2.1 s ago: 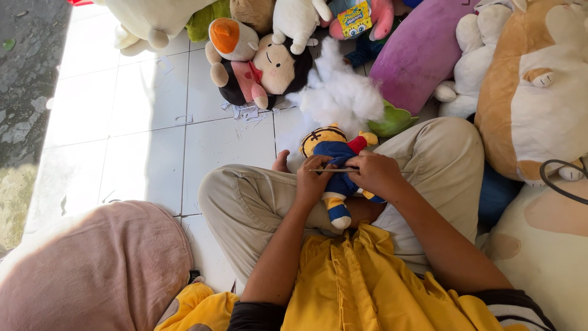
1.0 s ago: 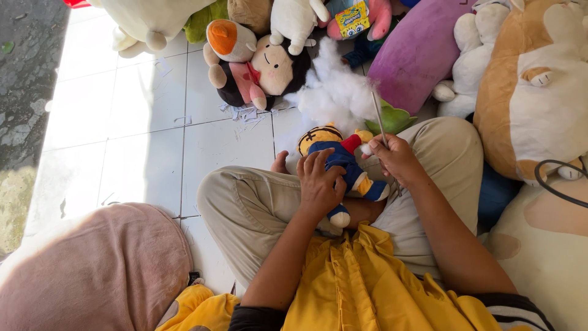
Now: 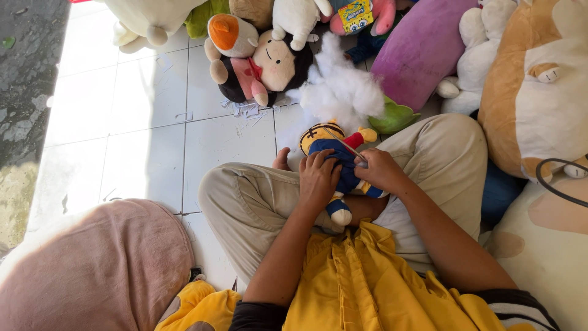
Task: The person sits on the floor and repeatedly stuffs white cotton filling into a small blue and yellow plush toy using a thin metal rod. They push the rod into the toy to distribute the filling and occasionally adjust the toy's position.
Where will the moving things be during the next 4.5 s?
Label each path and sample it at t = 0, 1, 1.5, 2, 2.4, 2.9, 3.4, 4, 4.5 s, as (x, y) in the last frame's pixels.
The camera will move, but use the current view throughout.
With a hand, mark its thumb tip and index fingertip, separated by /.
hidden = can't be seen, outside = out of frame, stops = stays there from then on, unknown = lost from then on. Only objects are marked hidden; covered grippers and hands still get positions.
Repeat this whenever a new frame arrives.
thin metal rod: (365, 161) (367, 150) (351, 169) (356, 173) (382, 137) (383, 149) (372, 148) (381, 141) (374, 145)
left hand: (340, 165)/(336, 161) (337, 161)/(333, 166) (334, 161)/(332, 167) (335, 158)/(334, 167) (335, 157)/(334, 165) (334, 156)/(334, 160) (340, 159)/(339, 163) (340, 153)/(338, 158) (344, 159)/(341, 163)
right hand: (350, 169)/(358, 166) (358, 159)/(352, 149) (339, 165)/(339, 164) (345, 173)/(349, 175) (375, 136)/(365, 142) (364, 147)/(360, 153) (351, 151)/(350, 165) (358, 142)/(357, 155) (354, 149)/(352, 161)

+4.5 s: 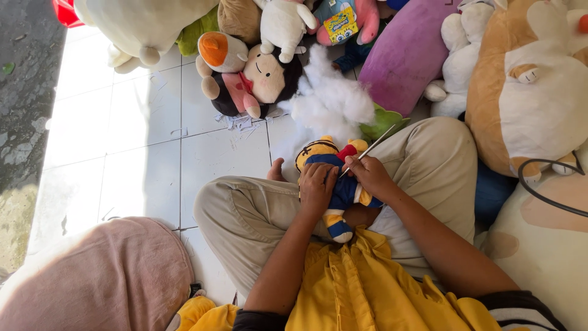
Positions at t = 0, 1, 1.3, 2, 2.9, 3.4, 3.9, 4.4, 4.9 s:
thin metal rod: (366, 152) (391, 87) (376, 100) (373, 107) (369, 103) (371, 102) (381, 101) (361, 114) (345, 141)
small tuft of white cotton: hidden hidden hidden hidden hidden hidden (360, 102) (347, 129) (334, 147)
left hand: (337, 167)/(334, 171) (338, 144)/(334, 135) (345, 125)/(343, 105) (335, 122)/(336, 116) (346, 118)/(344, 116) (345, 118)/(342, 121) (339, 123)/(331, 104) (344, 124)/(348, 117) (333, 150)/(329, 149)
right hand: (346, 156)/(346, 168) (378, 101)/(378, 95) (360, 116)/(371, 100) (359, 112)/(360, 113) (354, 110)/(355, 111) (359, 107)/(358, 111) (367, 104)/(365, 99) (346, 130)/(349, 125) (337, 147)/(336, 147)

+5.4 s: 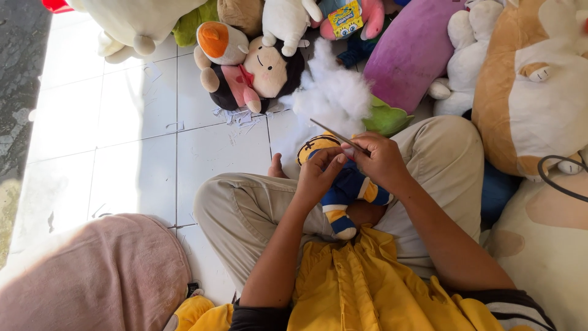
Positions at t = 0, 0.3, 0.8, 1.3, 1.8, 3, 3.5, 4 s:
thin metal rod: (354, 145) (333, 159) (351, 149) (337, 157) (374, 141) (363, 155) (406, 189) (376, 190)
small tuft of white cotton: (346, 148) (334, 156) (338, 160) (353, 153) (368, 147) (354, 158) hidden hidden
left hand: (342, 156)/(343, 149) (339, 154)/(342, 157) (340, 156)/(347, 163) (330, 154)/(336, 165) (348, 170)/(332, 156) (329, 157)/(333, 162) (336, 164)/(335, 160) (337, 166)/(338, 161)
right hand: (349, 147)/(343, 143) (340, 160)/(330, 140) (339, 158)/(338, 151) (337, 159)/(335, 153) (370, 148)/(368, 145) (355, 162)/(353, 158) (387, 187)/(375, 180) (356, 182)/(351, 173)

